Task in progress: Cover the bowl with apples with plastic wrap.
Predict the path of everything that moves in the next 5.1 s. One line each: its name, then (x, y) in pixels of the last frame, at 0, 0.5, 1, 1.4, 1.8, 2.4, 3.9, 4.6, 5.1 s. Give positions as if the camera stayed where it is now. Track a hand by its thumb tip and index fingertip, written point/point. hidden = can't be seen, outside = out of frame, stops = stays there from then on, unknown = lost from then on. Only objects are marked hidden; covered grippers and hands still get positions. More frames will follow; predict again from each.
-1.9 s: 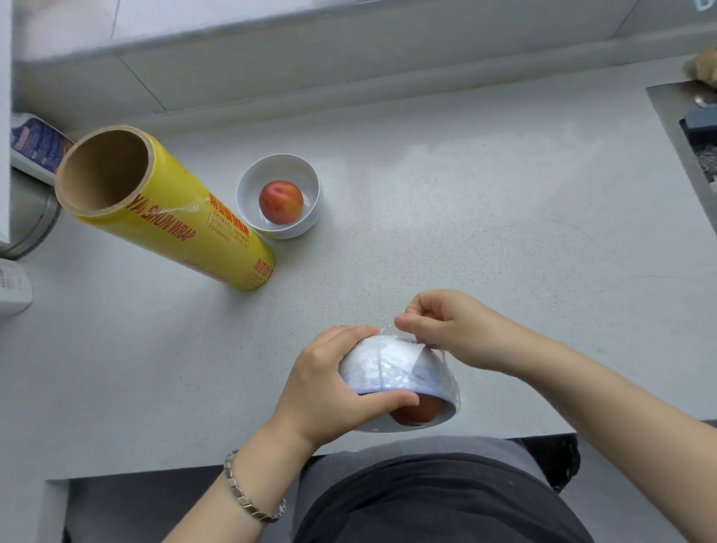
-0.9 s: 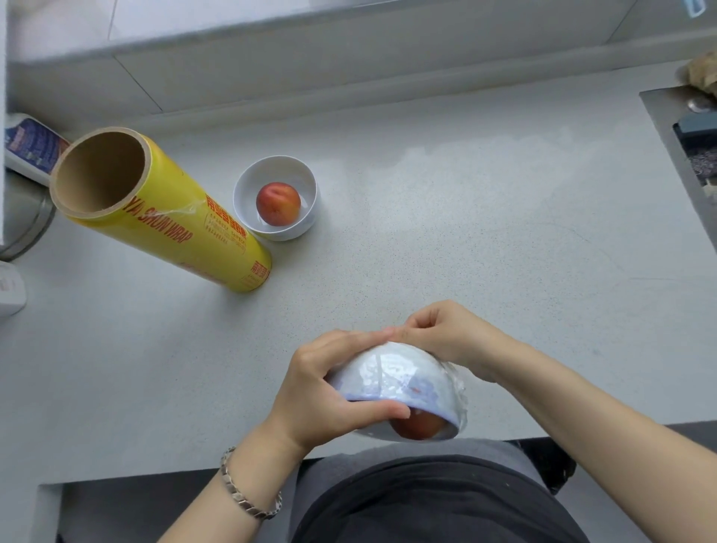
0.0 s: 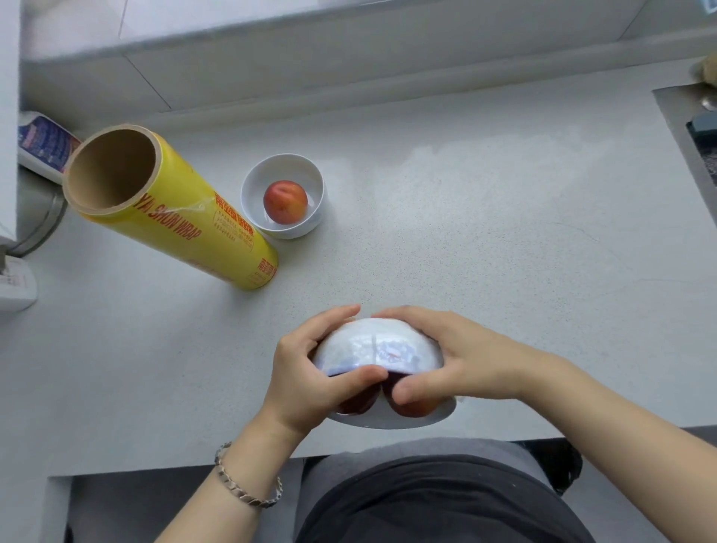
blue-rimmed bowl with two apples and cling film: (383, 372) (406, 373) (398, 374) (400, 374) (397, 376) (412, 378) (392, 363) (409, 374) (397, 383)
left hand: (385, 368)/(362, 307) (404, 353)/(404, 312) (415, 360)/(391, 320) (416, 375)/(390, 327) (413, 380)/(389, 330) (429, 395)/(404, 326) (413, 379)/(384, 306) (402, 348)/(397, 313) (403, 377)/(394, 326)
right hand: (387, 395)/(360, 327) (419, 365)/(402, 329) (376, 324)/(391, 326) (395, 285)/(407, 301) (411, 324)/(423, 339) (402, 298)/(406, 310) (390, 410)/(378, 323) (413, 348)/(406, 306) (412, 346)/(424, 357)

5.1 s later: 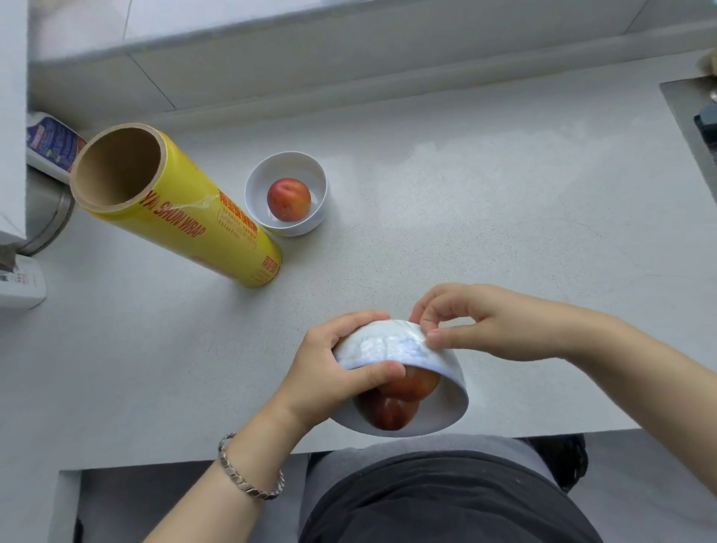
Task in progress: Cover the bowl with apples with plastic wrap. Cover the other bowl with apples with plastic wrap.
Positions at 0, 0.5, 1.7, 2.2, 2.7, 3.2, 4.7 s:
blue-rimmed bowl with two apples and cling film: (400, 377) (406, 382) (403, 372) (386, 353) (393, 349) (412, 326) (452, 201)
left hand: (406, 371)/(397, 321) (413, 382)/(406, 328) (415, 378)/(390, 316) (394, 346)/(375, 298) (378, 317)/(374, 294) (363, 267)/(379, 285) (296, 223)/(293, 229)
right hand: (415, 341)/(427, 351) (408, 320)/(430, 346) (382, 306)/(421, 319) (400, 328)/(373, 299) (383, 311)/(359, 285) (426, 257)/(405, 257) (465, 253)/(454, 265)

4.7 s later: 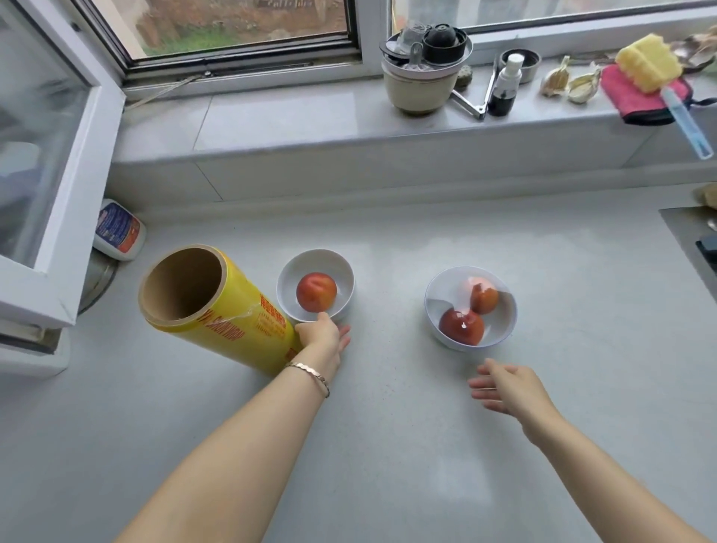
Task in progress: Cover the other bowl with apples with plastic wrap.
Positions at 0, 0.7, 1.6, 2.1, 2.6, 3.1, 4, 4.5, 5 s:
white bowl with one apple: (316, 287) (372, 426) (398, 447) stops
yellow roll of plastic wrap: (226, 315) (226, 315) (270, 382) (364, 476) (364, 503) (351, 520) (338, 516) (341, 512) (348, 513)
left hand: (321, 316)/(316, 319) (347, 451)/(345, 438) (312, 379)/(265, 314) (396, 481)/(375, 377) (408, 514)/(364, 377) (392, 537)/(345, 395) (378, 529)/(326, 390) (377, 517)/(323, 392) (396, 489)/(331, 383)
right hand: (485, 363)/(475, 374) (459, 420)/(448, 426) (309, 363)/(332, 305) (399, 417)/(427, 361) (446, 408)/(446, 418) (434, 431)/(440, 444) (453, 413)/(448, 430) (397, 437)/(401, 448) (384, 449)/(403, 448)

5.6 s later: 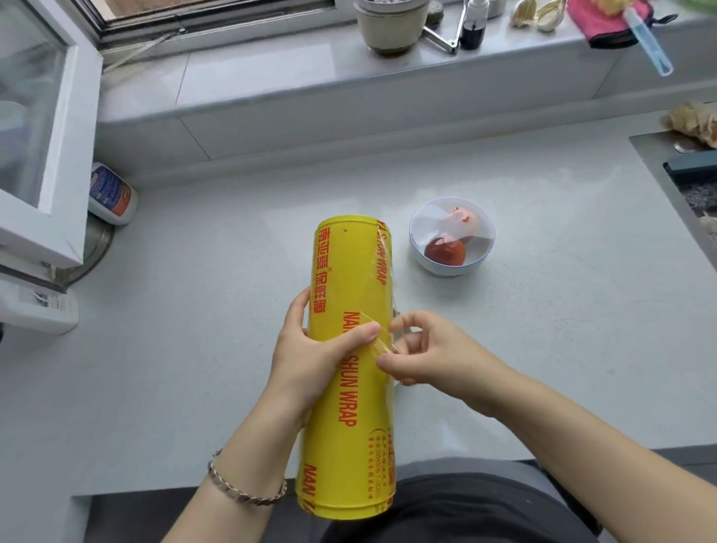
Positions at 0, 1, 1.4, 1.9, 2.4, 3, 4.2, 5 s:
yellow roll of plastic wrap: (350, 364) (356, 299) (360, 291) (360, 304) (337, 301) (354, 318) (375, 340) (349, 323)
left hand: (383, 323)/(321, 280) (383, 301)/(335, 266) (372, 290)/(353, 278) (370, 296)/(356, 289) (382, 326)/(303, 266) (402, 337)/(322, 276) (414, 344)/(354, 301) (376, 330)/(328, 284)
right hand: (369, 359)/(376, 343) (371, 338)/(381, 325) (403, 304)/(410, 311) (403, 315)/(401, 334) (402, 349)/(413, 381) (414, 286)/(409, 306) (453, 295)/(457, 316) (421, 305)/(427, 318)

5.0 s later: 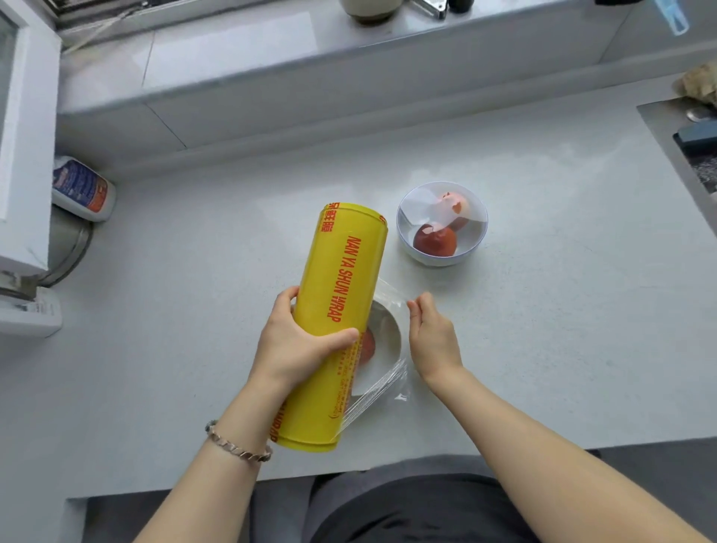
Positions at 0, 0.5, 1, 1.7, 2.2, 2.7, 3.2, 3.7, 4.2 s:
white bowl with one apple: (371, 346) (371, 346) (371, 346) (371, 346) (371, 346) (371, 346) (371, 346) (337, 360) (341, 335)
yellow roll of plastic wrap: (330, 325) (317, 332) (316, 330) (324, 335) (320, 330) (310, 339) (309, 342) (294, 345) (278, 340)
left hand: (358, 332)/(308, 283) (342, 342)/(303, 286) (341, 346)/(308, 287) (349, 353)/(317, 287) (345, 344)/(308, 283) (343, 337)/(287, 290) (345, 338)/(282, 293) (333, 338)/(259, 301) (326, 337)/(241, 308)
right hand: (408, 300)/(415, 314) (398, 304)/(385, 313) (371, 284)/(366, 290) (375, 279)/(378, 278) (418, 274)/(414, 275) (378, 297)/(388, 296) (368, 305)/(367, 301) (351, 338)/(346, 321) (389, 319)/(376, 323)

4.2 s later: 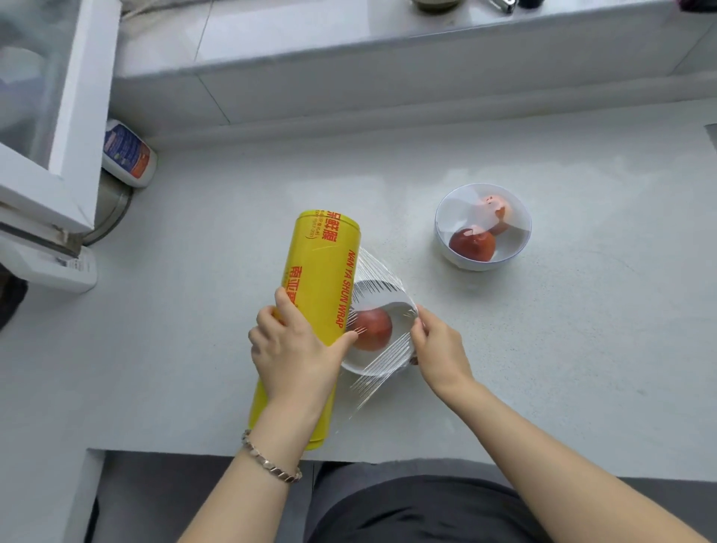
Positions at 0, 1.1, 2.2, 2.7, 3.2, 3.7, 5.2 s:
white bowl with one apple: (373, 328) (389, 324) (400, 325) stops
yellow roll of plastic wrap: (308, 325) (331, 329) (291, 348) (290, 356) (285, 349) stops
left hand: (355, 328)/(275, 288) (338, 305)/(342, 307) (318, 319)/(313, 289) (321, 262)/(327, 237) (322, 263)/(320, 279) (314, 262)/(320, 272) (315, 259)/(311, 275)
right hand: (418, 317)/(403, 320) (431, 313)/(409, 303) (449, 304)/(439, 276) (327, 270)/(334, 282) (331, 258)/(339, 270) (327, 262)/(330, 274) (321, 272)/(331, 278)

